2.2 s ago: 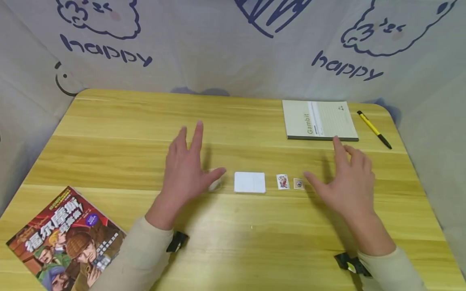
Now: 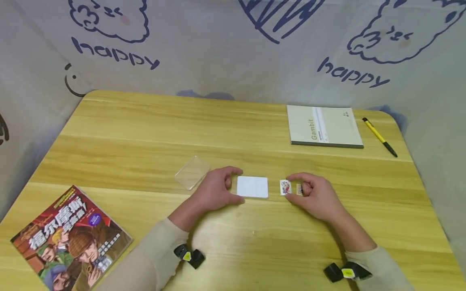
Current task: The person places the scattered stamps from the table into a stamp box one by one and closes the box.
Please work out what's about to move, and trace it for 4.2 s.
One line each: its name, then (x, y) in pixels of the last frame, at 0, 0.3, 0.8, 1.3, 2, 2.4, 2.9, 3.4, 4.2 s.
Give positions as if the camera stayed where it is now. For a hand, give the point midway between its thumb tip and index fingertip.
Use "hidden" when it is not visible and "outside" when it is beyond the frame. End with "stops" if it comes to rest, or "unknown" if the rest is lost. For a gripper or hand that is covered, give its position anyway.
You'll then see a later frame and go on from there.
white stamp with red design: (285, 188) (286, 187) (282, 185) (261, 183) (246, 186) stops
right hand: (282, 186) (282, 186) (278, 184) (258, 183) (245, 184) (244, 184) (245, 184) (255, 184) (288, 187)

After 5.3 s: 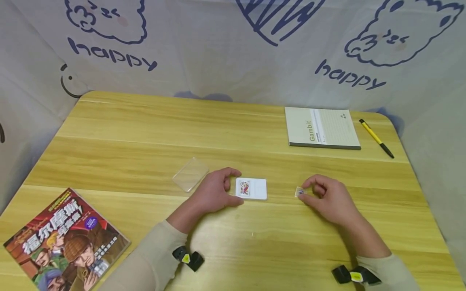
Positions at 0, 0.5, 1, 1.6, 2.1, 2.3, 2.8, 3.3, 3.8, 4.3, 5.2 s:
small tan stamp: (300, 192) (300, 194) (300, 195) (277, 191) (265, 188) stops
clear plastic box lid: (191, 175) (191, 175) (191, 175) (191, 175) (191, 175) (191, 175) (191, 175) (191, 175) (191, 175) (191, 174) (202, 169)
left hand: (240, 186) (240, 187) (240, 187) (240, 187) (240, 186) (240, 186) (240, 187) (241, 187) (237, 183) (192, 176) (198, 174)
right hand: (296, 189) (295, 190) (294, 193) (274, 190) (261, 187) stops

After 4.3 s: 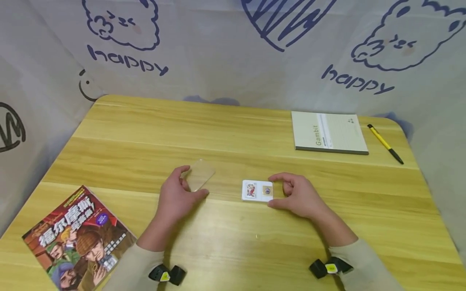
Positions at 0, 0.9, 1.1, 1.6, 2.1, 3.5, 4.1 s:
clear plastic box lid: (198, 175) (209, 170) (222, 168) (252, 176) (258, 186) (258, 189) (259, 190)
left hand: (199, 177) (205, 175) (217, 172) (244, 177) (251, 185) (247, 188) (248, 189)

